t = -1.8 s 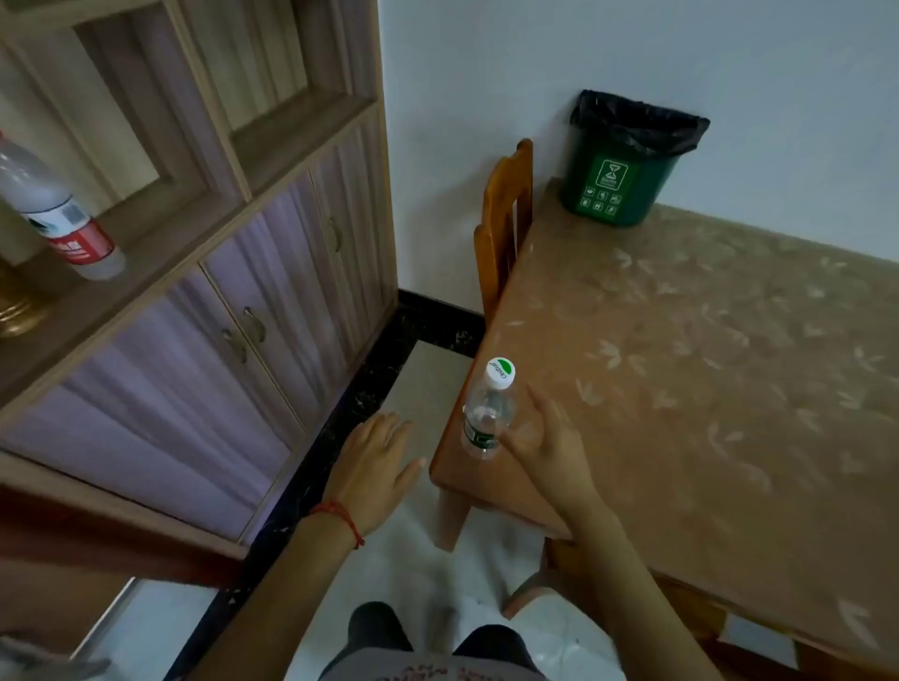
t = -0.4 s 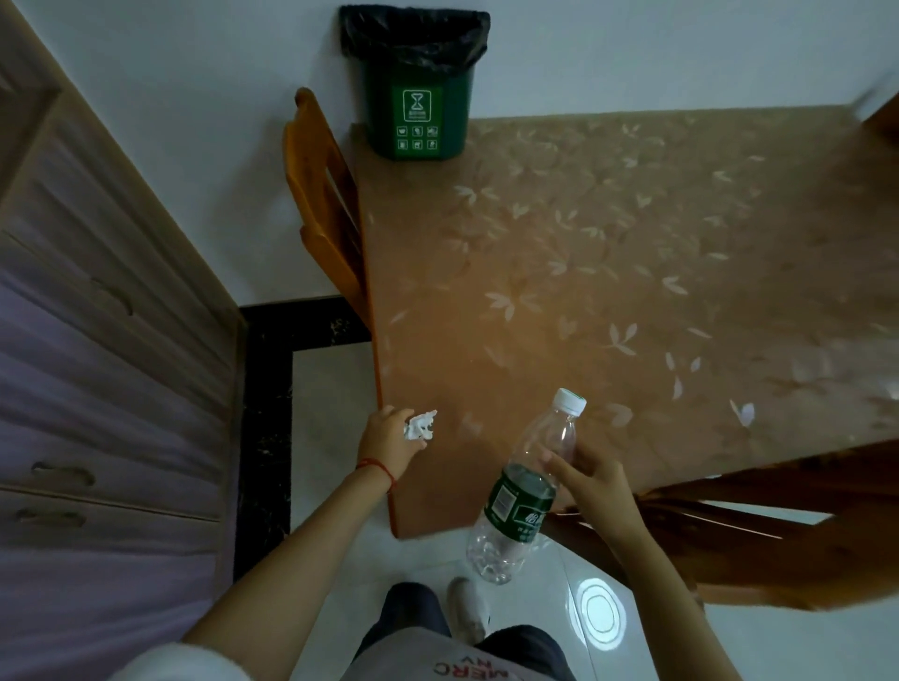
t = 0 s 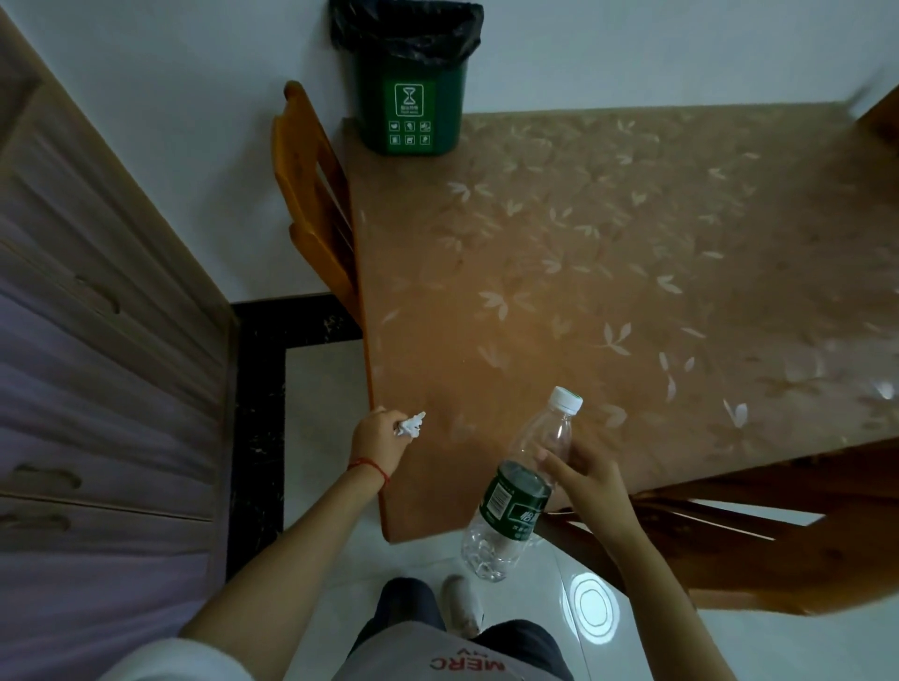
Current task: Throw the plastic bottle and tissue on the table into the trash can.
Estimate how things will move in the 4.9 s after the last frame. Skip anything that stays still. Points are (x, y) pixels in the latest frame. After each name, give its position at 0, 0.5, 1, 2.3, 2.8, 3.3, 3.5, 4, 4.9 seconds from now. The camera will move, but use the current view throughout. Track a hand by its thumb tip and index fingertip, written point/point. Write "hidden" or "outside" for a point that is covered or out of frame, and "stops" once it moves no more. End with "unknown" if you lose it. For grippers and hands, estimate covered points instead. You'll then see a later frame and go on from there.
clear plastic bottle with green label: (520, 487) (479, 480) (381, 509) (153, 309) (173, 170) (177, 85) (189, 70) (241, 26) outside
crumpled white tissue: (412, 424) (366, 454) (259, 550) (95, 313) (131, 181) (180, 106) (191, 90) (245, 53) (304, 42)
left hand: (411, 433)/(409, 429) (372, 455)/(371, 446) (268, 547)/(264, 543) (113, 315)/(95, 302) (135, 179)/(135, 172) (181, 106)/(182, 100) (193, 91)/(194, 79) (250, 55)/(251, 42) (311, 44)/(311, 32)
right hand: (534, 453)/(532, 443) (488, 443)/(484, 439) (374, 468)/(373, 462) (157, 271)/(183, 282) (184, 142)/(191, 149) (185, 56)/(214, 92) (202, 49)/(222, 70) (276, 12)/(282, 32) outside

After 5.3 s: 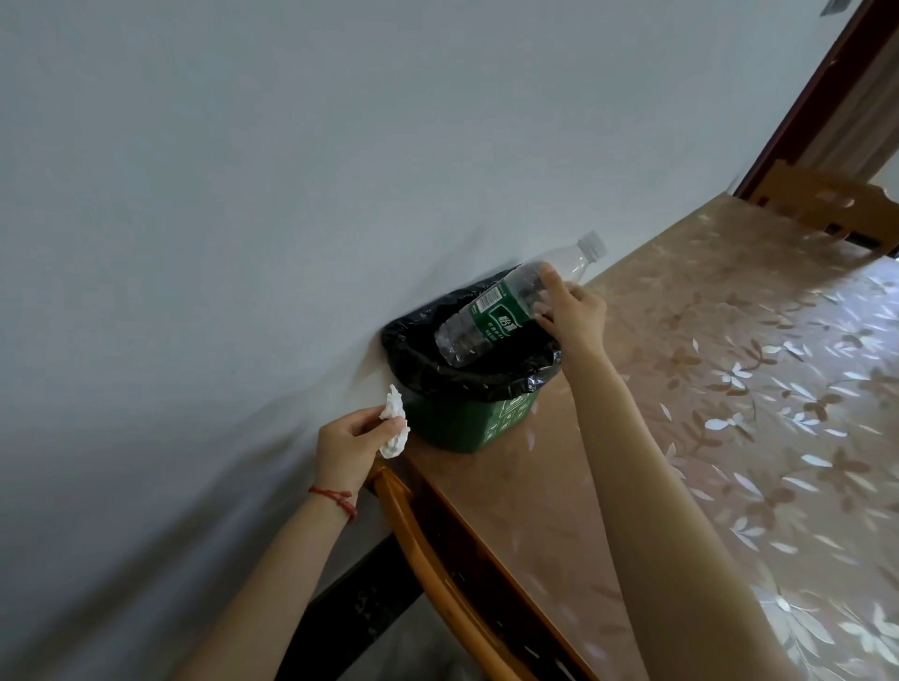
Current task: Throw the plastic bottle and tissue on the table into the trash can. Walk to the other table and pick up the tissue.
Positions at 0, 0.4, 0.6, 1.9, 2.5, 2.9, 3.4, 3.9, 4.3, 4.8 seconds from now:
clear plastic bottle with green label: (514, 302) (518, 325) (512, 354) (512, 354) (512, 354) hidden hidden hidden hidden hidden
left hand: (402, 418)/(396, 404) (412, 419)/(410, 405) (419, 415)/(419, 405) (463, 319)/(451, 306) (431, 472)/(417, 432) (484, 527)/(479, 476) (633, 568)/(631, 512) outside/(775, 664) outside outside
right hand: (541, 268)/(538, 291) (517, 296)/(536, 306) (527, 329)/(558, 310) (498, 480)/(513, 442) (501, 515)/(521, 473) (563, 577)/(591, 538) (717, 659)/(749, 627) outside outside unknown

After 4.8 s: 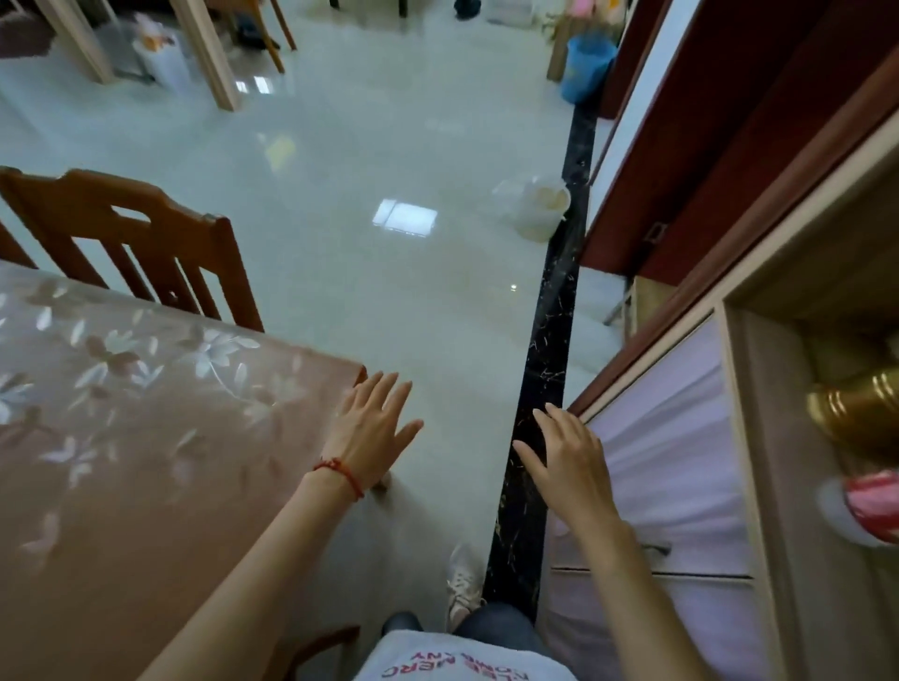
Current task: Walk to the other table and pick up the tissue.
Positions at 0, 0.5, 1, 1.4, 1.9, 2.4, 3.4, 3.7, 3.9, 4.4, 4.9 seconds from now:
left hand: (418, 417)/(404, 376) (476, 312)/(463, 283) (472, 210)/(463, 193) (473, 153)/(462, 141) (471, 91)/(451, 96) (384, 55)/(371, 94) (205, 59)/(180, 58) (158, 47)/(133, 49) (116, 41)/(90, 42) (31, 27)/(7, 28) outside
right hand: (517, 439)/(537, 407) (558, 329)/(573, 307) (543, 213)/(557, 201) (532, 155)/(542, 147) (517, 91)/(519, 83) (426, 67)/(423, 60) (237, 27)/(227, 24) (187, 18)/(179, 17) (145, 11)/(138, 11) outside outside

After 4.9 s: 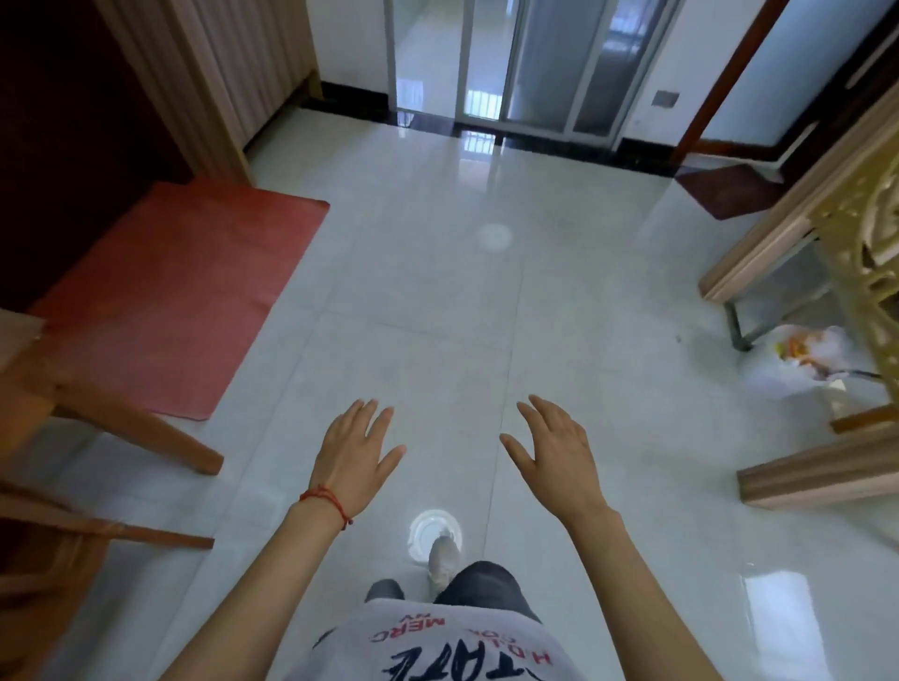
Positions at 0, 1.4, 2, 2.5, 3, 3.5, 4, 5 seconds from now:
left hand: (401, 441)/(386, 401) (38, 440)/outside outside outside outside outside outside outside
right hand: (505, 432)/(519, 401) (97, 380)/(91, 353) outside outside outside outside outside outside

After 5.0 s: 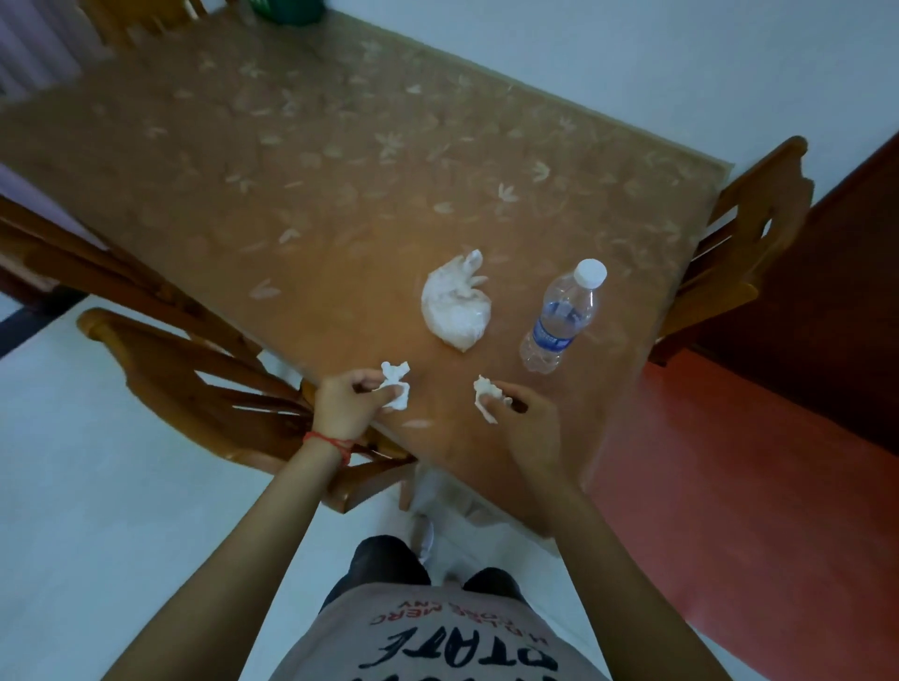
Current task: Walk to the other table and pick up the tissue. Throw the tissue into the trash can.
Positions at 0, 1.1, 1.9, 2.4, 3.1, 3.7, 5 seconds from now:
small crumpled white tissue: (395, 385) outside outside outside outside outside outside
long crumpled white tissue: (487, 396) (28, 652) outside outside outside outside outside
left hand: (400, 386)/(391, 376) outside outside outside outside outside outside
right hand: (482, 394)/(484, 381) (3, 672)/outside outside outside outside outside outside

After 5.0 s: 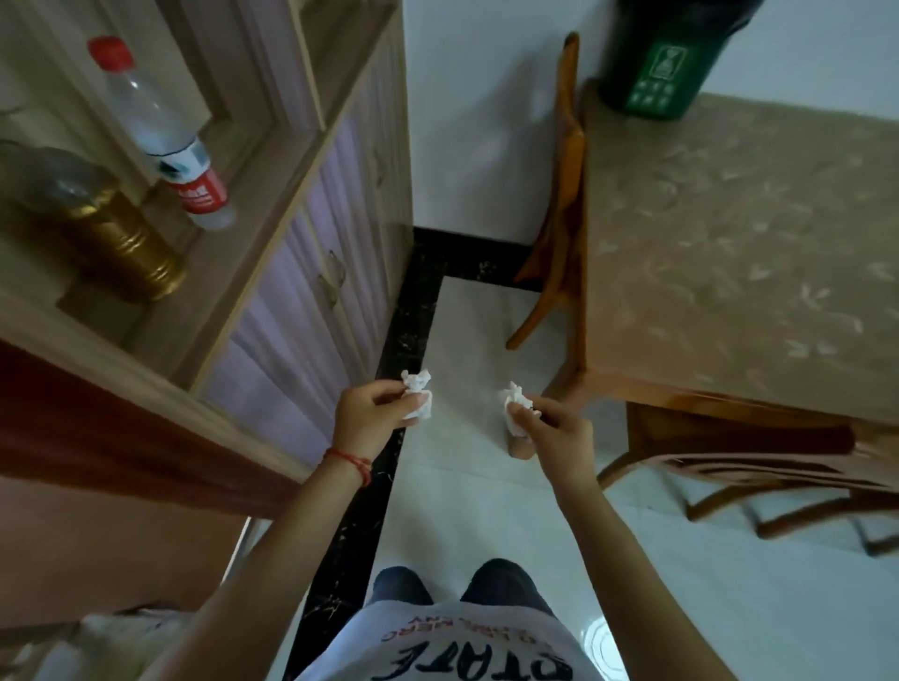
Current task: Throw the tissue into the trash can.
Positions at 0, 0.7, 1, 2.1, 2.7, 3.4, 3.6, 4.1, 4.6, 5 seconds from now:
small crumpled white tissue: (417, 395) (472, 238) (481, 171) (504, 26) (575, 8) outside outside outside outside outside
long crumpled white tissue: (517, 409) (544, 238) (543, 169) (546, 19) (603, 5) (631, 8) outside outside hidden hidden
left hand: (422, 396)/(421, 383) (476, 240)/(478, 232) (486, 175)/(488, 164) (507, 30)/(508, 20) (578, 13)/(580, 3) (615, 2)/outside (616, 3)/outside outside outside outside
right hand: (512, 404)/(509, 404) (541, 237)/(539, 232) (542, 165)/(538, 162) (545, 14)/(544, 13) (603, 6)/outside (633, 6)/(637, 3) outside outside (644, 9)/(665, 11) (628, 22)/(648, 29)

